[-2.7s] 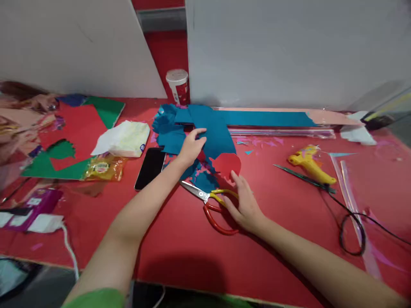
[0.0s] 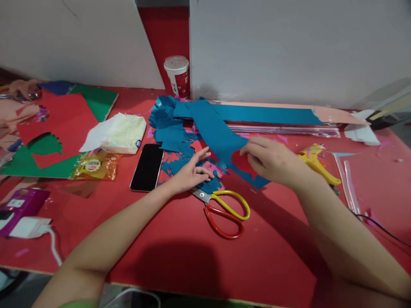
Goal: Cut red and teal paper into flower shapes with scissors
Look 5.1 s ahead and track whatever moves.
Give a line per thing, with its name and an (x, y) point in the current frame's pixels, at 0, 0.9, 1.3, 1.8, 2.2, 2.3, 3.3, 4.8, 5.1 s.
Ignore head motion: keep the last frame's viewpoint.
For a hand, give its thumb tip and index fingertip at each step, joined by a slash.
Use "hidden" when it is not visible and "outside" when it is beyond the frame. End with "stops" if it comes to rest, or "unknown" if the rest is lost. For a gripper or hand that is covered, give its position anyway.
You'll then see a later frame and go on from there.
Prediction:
red paper flower template: (243, 163) (254, 162) (227, 200) (223, 205) (216, 180) (213, 179) (213, 182) (222, 184) (221, 190)
wide teal paper strip: (222, 141) (220, 160) (207, 162) (203, 160) (203, 150) (205, 151) (210, 154) (216, 152) (218, 152)
left hand: (212, 177)/(212, 147) (203, 171)/(201, 161) (205, 164)/(205, 146) (201, 157)/(208, 136) (193, 152)/(200, 127) (197, 154)/(200, 132) (204, 155)/(202, 134) (210, 167)/(222, 167) (210, 166)/(220, 168)
right hand: (248, 155)/(240, 161) (252, 148)/(250, 155) (228, 183)/(226, 187) (225, 187)/(223, 191) (229, 176)/(225, 175) (226, 177)/(221, 175) (227, 175)/(224, 178) (233, 173)/(226, 172) (226, 178)/(218, 180)

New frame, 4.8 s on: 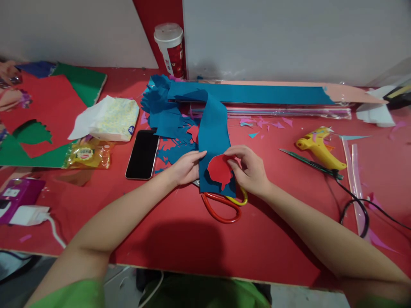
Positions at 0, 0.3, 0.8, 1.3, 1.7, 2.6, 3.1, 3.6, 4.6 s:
red paper flower template: (220, 170) (217, 176) (214, 176) (214, 176) (214, 176) (210, 160) (210, 160) (211, 161) (206, 159)
wide teal paper strip: (214, 137) (215, 137) (214, 136) (210, 133) (206, 129) (198, 124) stops
scissors with red and yellow handles: (213, 198) (213, 198) (213, 198) (213, 198) (213, 198) (213, 198) (213, 198) (213, 198) (206, 188)
left hand: (207, 153)/(219, 153) (208, 153)/(217, 155) (208, 153)/(219, 155) (215, 169)/(222, 157) (219, 167)/(224, 153) (211, 153)/(212, 145) (210, 149)/(214, 148) (205, 145)/(213, 147) (209, 151)/(211, 144)
right hand: (231, 159)/(223, 158) (224, 164)/(215, 166) (220, 163)/(215, 164) (219, 162)/(214, 163) (219, 163)/(213, 162) (222, 163)/(219, 152) (220, 161)/(226, 164) (222, 162)/(228, 168) (224, 190)/(227, 183)

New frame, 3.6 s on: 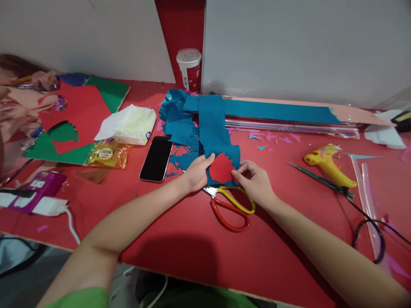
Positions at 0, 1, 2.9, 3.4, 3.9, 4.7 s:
red paper flower template: (221, 169) (217, 167) (216, 169) (214, 169) (215, 174) (215, 175)
scissors with red and yellow handles: (218, 195) (217, 194) (286, 178) (278, 177) (263, 178) (261, 178)
left hand: (217, 153)/(225, 155) (220, 159)/(222, 153) (218, 158)/(219, 148) (217, 159)/(218, 147) (218, 164)/(217, 150) (219, 164)/(217, 146)
right hand: (232, 171)/(237, 177) (233, 198)/(236, 192) (288, 194)/(289, 193) (294, 176)/(285, 203) (276, 170)/(287, 188) (275, 170)/(283, 196)

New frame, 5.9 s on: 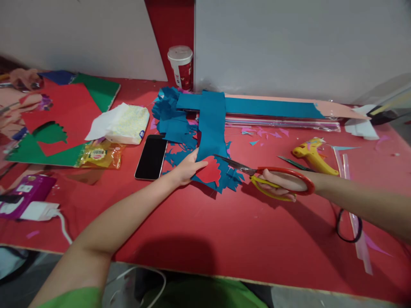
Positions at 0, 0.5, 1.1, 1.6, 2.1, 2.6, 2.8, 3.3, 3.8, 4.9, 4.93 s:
left hand: (213, 161)/(211, 148) (212, 163)/(212, 150) (212, 162)/(211, 151) (212, 163)/(213, 152) (211, 163)/(212, 152) (211, 163)/(212, 149) (212, 163)/(214, 151) (213, 164)/(214, 150) (213, 165)/(215, 150) (214, 166)/(215, 156) (214, 166)/(215, 156)

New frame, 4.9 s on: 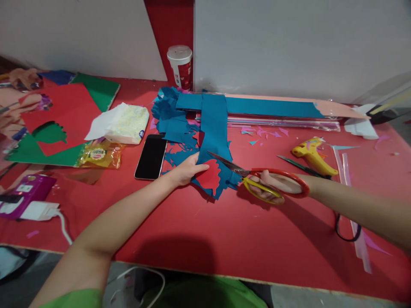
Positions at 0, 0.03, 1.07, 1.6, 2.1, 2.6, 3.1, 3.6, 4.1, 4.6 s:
red paper flower template: (209, 175) (209, 175) (207, 178) (206, 179) (206, 179) stops
scissors with red and yellow handles: (247, 175) (247, 175) (251, 175) (252, 176) (251, 174) (250, 173) (242, 172) (238, 171) (238, 169) (241, 163)
right hand: (264, 168)/(259, 192) (263, 169)/(259, 192) (258, 176)/(270, 190) (264, 182)/(263, 194) unknown

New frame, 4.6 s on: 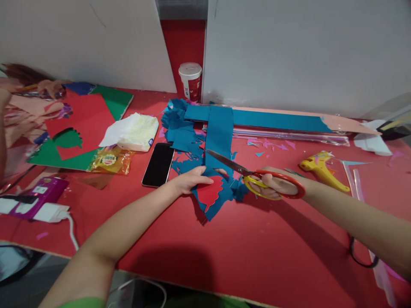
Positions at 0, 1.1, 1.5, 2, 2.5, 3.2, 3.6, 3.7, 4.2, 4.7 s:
red paper flower template: (209, 191) (221, 186) (221, 187) (229, 190) (227, 181) (224, 191) (218, 167) (216, 160) (216, 134) (225, 153)
scissors with red and yellow handles: (249, 175) (262, 177) (263, 180) (275, 177) (265, 176) (254, 181) (260, 174) (257, 174) (246, 185) (244, 186)
small folded teal paper piece: (214, 202) (229, 190) (227, 193) (229, 197) (231, 174) (221, 202) (214, 176) (213, 168) (210, 119) (218, 140)
left hand: (217, 182)/(222, 173) (222, 177)/(223, 172) (221, 179)/(220, 174) (221, 190)/(214, 186) (219, 183)/(209, 181) (224, 186)/(219, 184) (217, 164)/(214, 162) (216, 158)/(212, 157) (211, 132)/(206, 133) (219, 147)/(209, 153)
right hand: (264, 177)/(262, 192) (232, 190)/(247, 187) (232, 192)/(248, 188) (243, 181)/(259, 184) (236, 181)/(251, 184) (236, 187)/(241, 188) (262, 187)/(241, 178) (260, 191)/(239, 180) (258, 212)/(231, 197) (265, 215)/(233, 207)

